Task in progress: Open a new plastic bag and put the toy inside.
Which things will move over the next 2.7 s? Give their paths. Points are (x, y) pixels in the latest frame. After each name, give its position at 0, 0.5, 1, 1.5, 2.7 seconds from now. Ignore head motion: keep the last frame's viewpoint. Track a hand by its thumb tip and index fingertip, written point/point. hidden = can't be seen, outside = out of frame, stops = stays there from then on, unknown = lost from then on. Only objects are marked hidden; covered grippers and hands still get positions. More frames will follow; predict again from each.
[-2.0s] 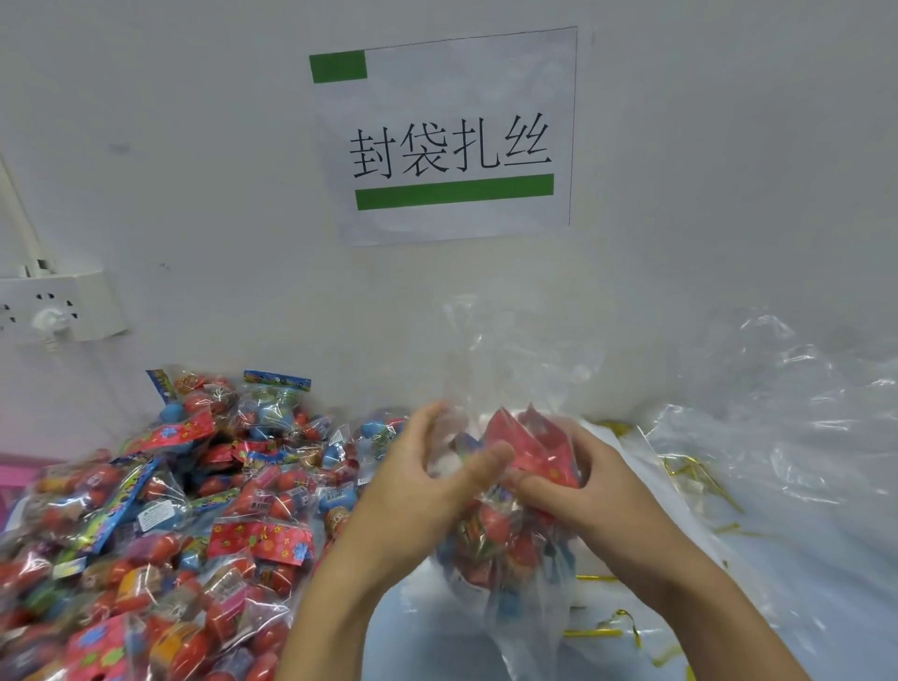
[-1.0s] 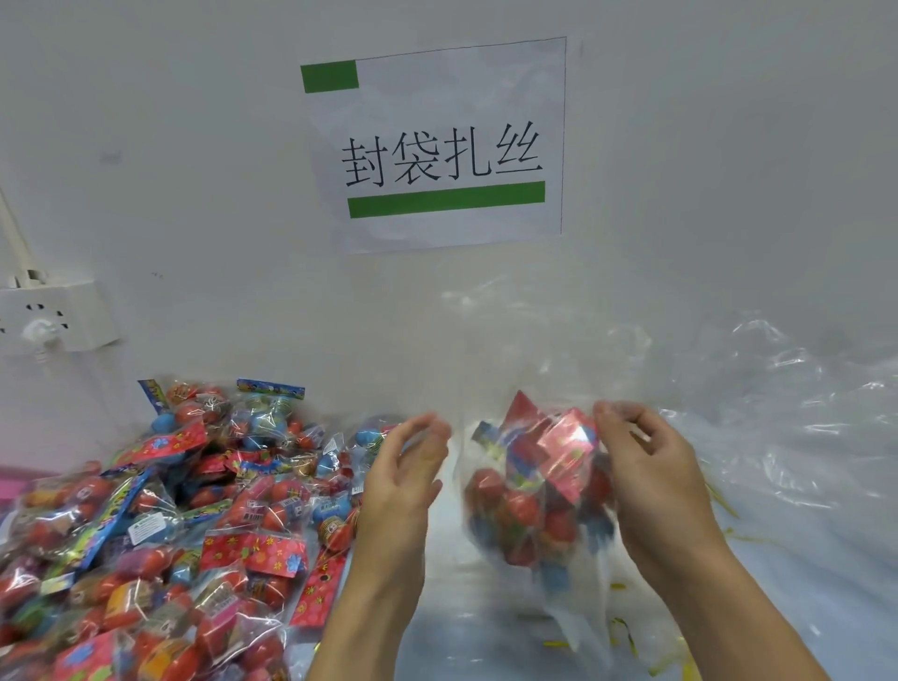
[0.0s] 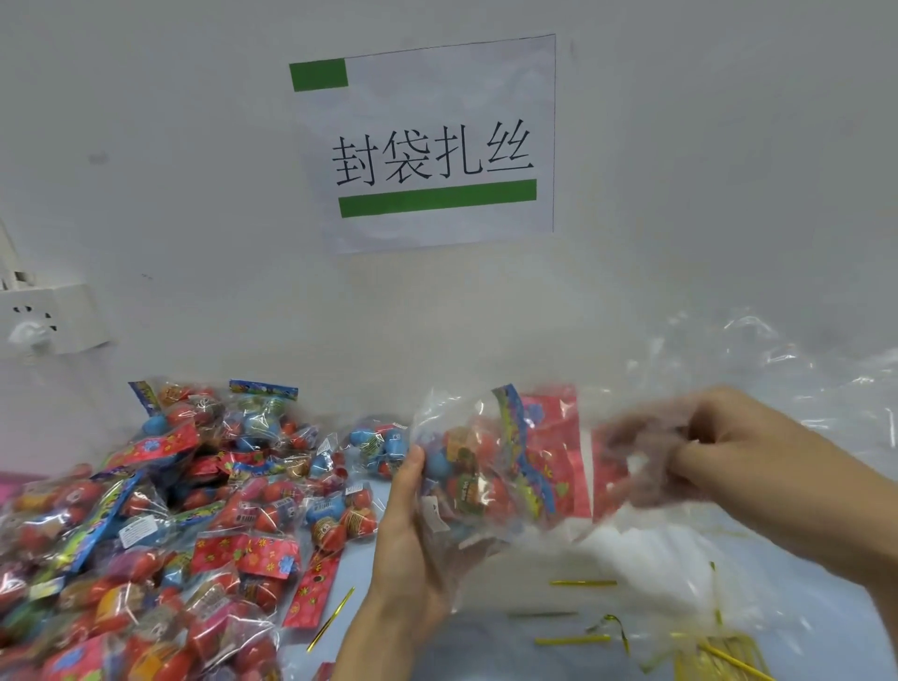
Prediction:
clear plastic bag: (554, 477) (557, 475) (559, 473) (562, 471) (577, 510)
bunch of packaged toy eggs: (508, 461) (511, 464) (514, 468) (517, 472) (522, 496)

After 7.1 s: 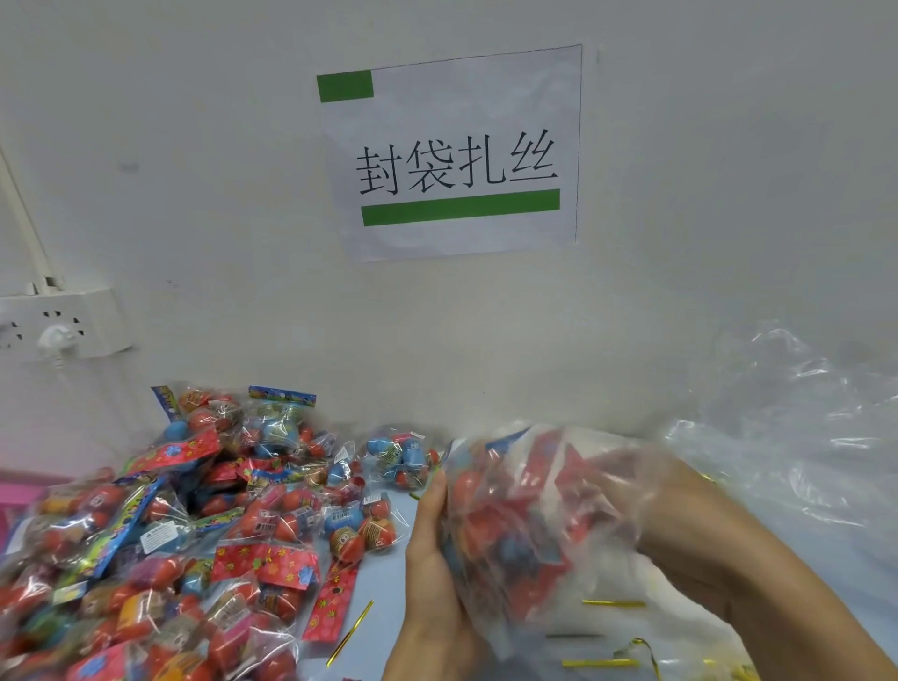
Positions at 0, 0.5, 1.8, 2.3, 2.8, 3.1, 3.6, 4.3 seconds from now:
clear plastic bag: (540, 527) (462, 475) (523, 483) (536, 503) (554, 562) (493, 540) stops
bunch of packaged toy eggs: (516, 522) (448, 503) (518, 525) (536, 546) (562, 605) (498, 569) (503, 586) (499, 585)
left hand: (458, 469)/(521, 465) (388, 467)/(446, 442) (479, 479)/(444, 416) (541, 460)/(502, 409) (595, 486)/(541, 434) (508, 432)/(488, 438) (521, 483)/(546, 473) (520, 459)/(520, 457)
right hand: (571, 492)/(570, 526) (500, 526)/(503, 479) (593, 417)/(580, 424) (583, 404)/(588, 422) (532, 412)/(553, 439) (474, 502)/(489, 420) (437, 629)/(421, 504) (466, 585)/(433, 559)

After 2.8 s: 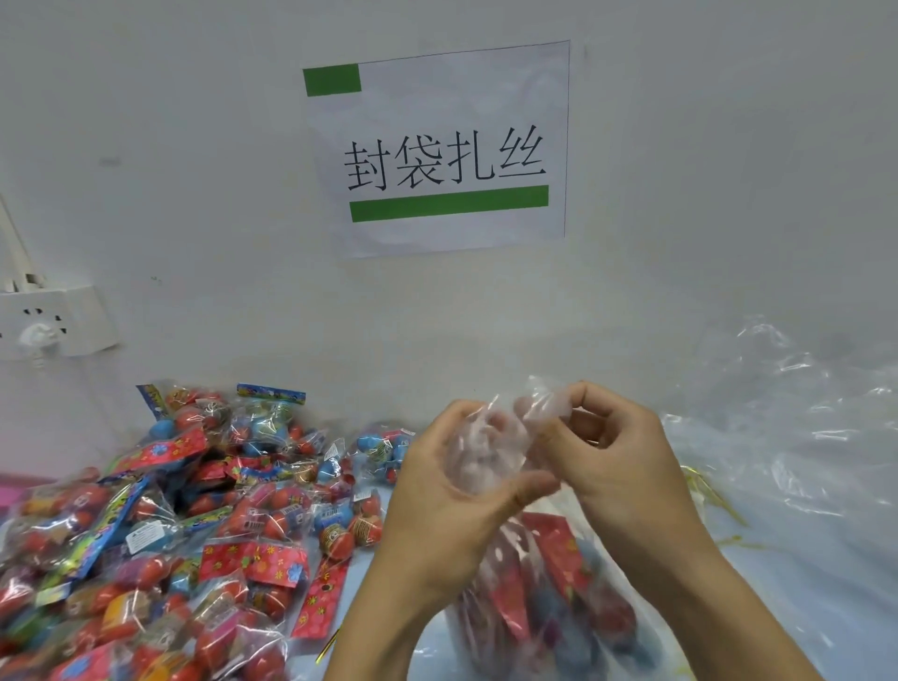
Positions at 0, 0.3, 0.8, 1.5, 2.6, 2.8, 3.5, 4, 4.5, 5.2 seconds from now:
clear plastic bag: (540, 555) (480, 534) (487, 537) (486, 537) (541, 490) (514, 508) (526, 475) (589, 478) (516, 534) (537, 610)
bunch of packaged toy eggs: (547, 597) (484, 562) (490, 578) (486, 578) (541, 490) (507, 515) (523, 475) (585, 478) (510, 545) (541, 648)
left hand: (580, 479)/(528, 428) (495, 427)/(475, 432) (508, 477)/(532, 467) (507, 453)/(506, 451) (565, 475)/(509, 411) (506, 473)/(503, 448) (532, 462)/(493, 426) (474, 452)/(514, 446) (479, 451)/(530, 474) (538, 487)/(550, 507)
right hand: (519, 407)/(540, 433) (460, 496)/(477, 415) (424, 623)/(409, 499) (454, 579)/(420, 553) (596, 436)/(550, 440) (545, 414)/(530, 414) (565, 426)/(529, 430) (656, 420)/(608, 416) (533, 416)/(493, 382) (498, 535)/(444, 530)

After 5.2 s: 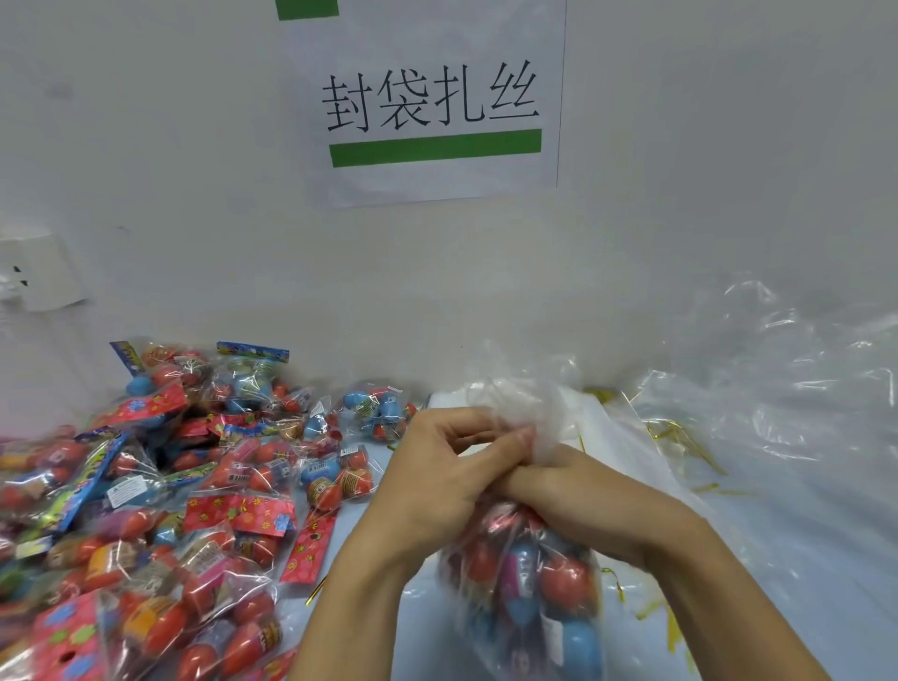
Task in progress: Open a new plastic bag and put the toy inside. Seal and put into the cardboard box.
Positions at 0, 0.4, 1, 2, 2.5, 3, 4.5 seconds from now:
clear plastic bag: (522, 548) (502, 527) (513, 530) (479, 494) (502, 516) (515, 527) (522, 524)
bunch of packaged toy eggs: (526, 583) (507, 547) (516, 551) (486, 518) (509, 543) (522, 561) (530, 557)
gold twist tie: (613, 579) (613, 579) (613, 579) (589, 574) (569, 467) (519, 454) hidden
left hand: (526, 432)/(537, 452) (490, 406)/(505, 413) (516, 413)/(517, 441) (457, 392)/(481, 409) (499, 405)/(500, 402) (527, 425)/(538, 421) (512, 425)/(539, 427)
right hand: (485, 479)/(431, 474) (470, 447)/(467, 435) (494, 434)/(467, 441) (611, 581)/(603, 533) (582, 477)/(583, 485) (522, 456)/(528, 465) (495, 462)/(475, 473)

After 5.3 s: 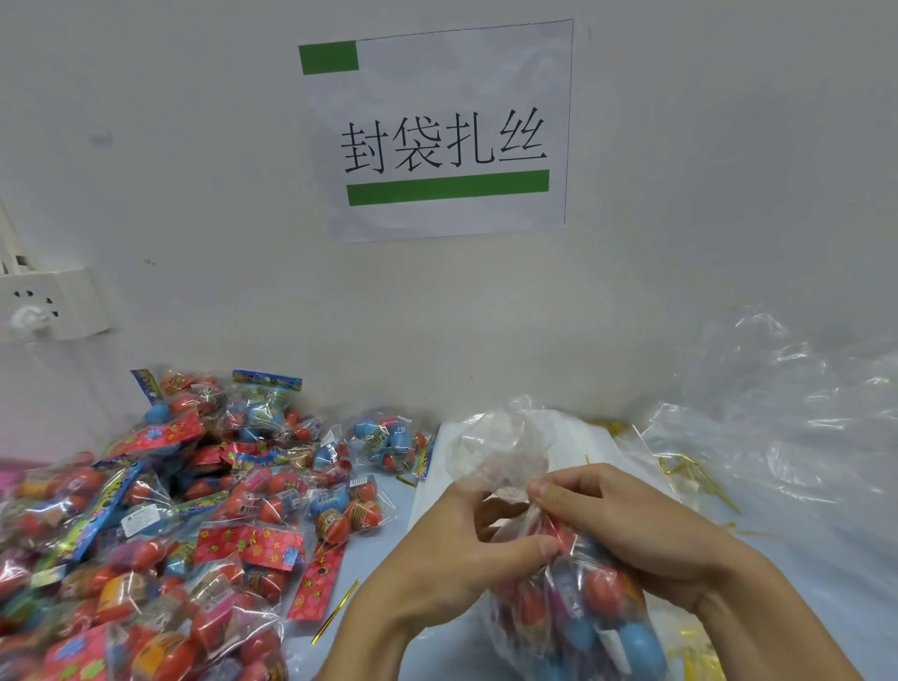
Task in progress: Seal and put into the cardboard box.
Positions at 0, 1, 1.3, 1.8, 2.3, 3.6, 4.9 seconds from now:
clear plastic bag: (561, 576) (555, 566) (553, 564) (550, 560) (535, 558) (543, 555) (536, 535)
bunch of packaged toy eggs: (572, 604) (560, 590) (555, 580) (554, 580) (537, 575) (545, 575) (536, 566)
gold twist tie: (530, 503) (530, 487) (538, 479) (530, 480) (510, 466) (517, 463) (522, 467)
left hand: (554, 543)/(558, 480) (551, 516)/(540, 480) (539, 488)/(473, 457) (529, 494)/(546, 479) (507, 457)/(521, 470) (529, 448)/(519, 472) (517, 475)/(530, 471)
right hand: (523, 487)/(510, 530) (521, 470)/(507, 533) (522, 463)/(514, 518) (521, 460)/(510, 518) (513, 453)/(492, 500) (517, 461)/(516, 484) (518, 454)/(512, 455)

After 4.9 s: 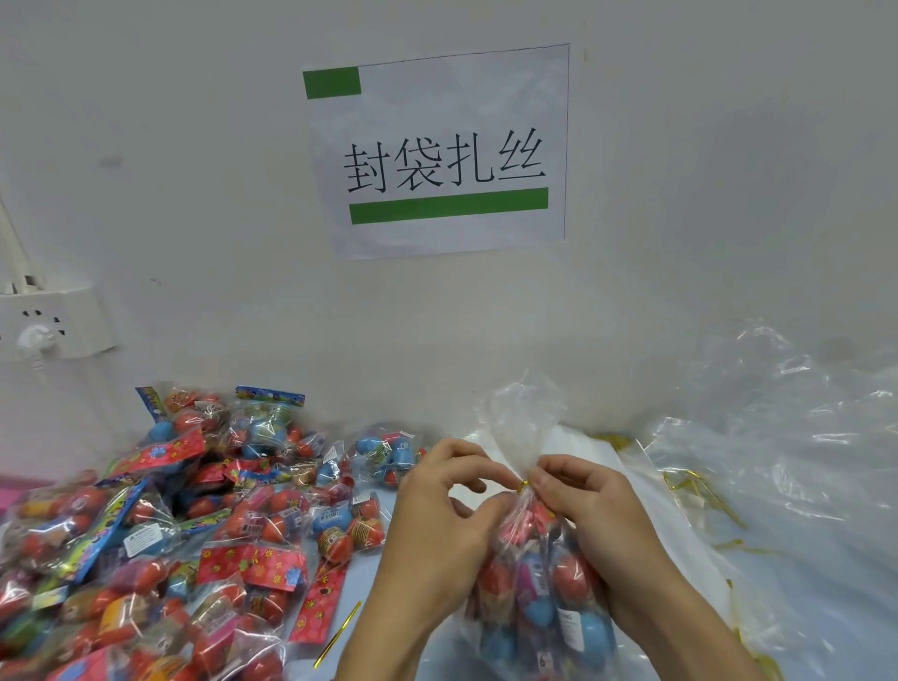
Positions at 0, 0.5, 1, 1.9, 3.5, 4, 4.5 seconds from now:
clear plastic bag: (540, 555) (533, 563) (512, 557) (560, 536) (748, 513) hidden hidden
bunch of packaged toy eggs: (540, 587) (535, 591) (516, 589) (563, 564) (749, 528) hidden hidden
gold twist tie: (525, 484) (514, 483) (499, 486) (551, 461) hidden hidden hidden
left hand: (519, 493)/(532, 490) (505, 478)/(525, 482) (499, 503)/(528, 515) (541, 465)/(562, 467) (858, 601)/(786, 502) unknown
right hand: (521, 471)/(514, 472) (512, 476)/(512, 484) (501, 477)/(496, 481) (546, 449)/(550, 452) (788, 457)/(690, 454) unknown

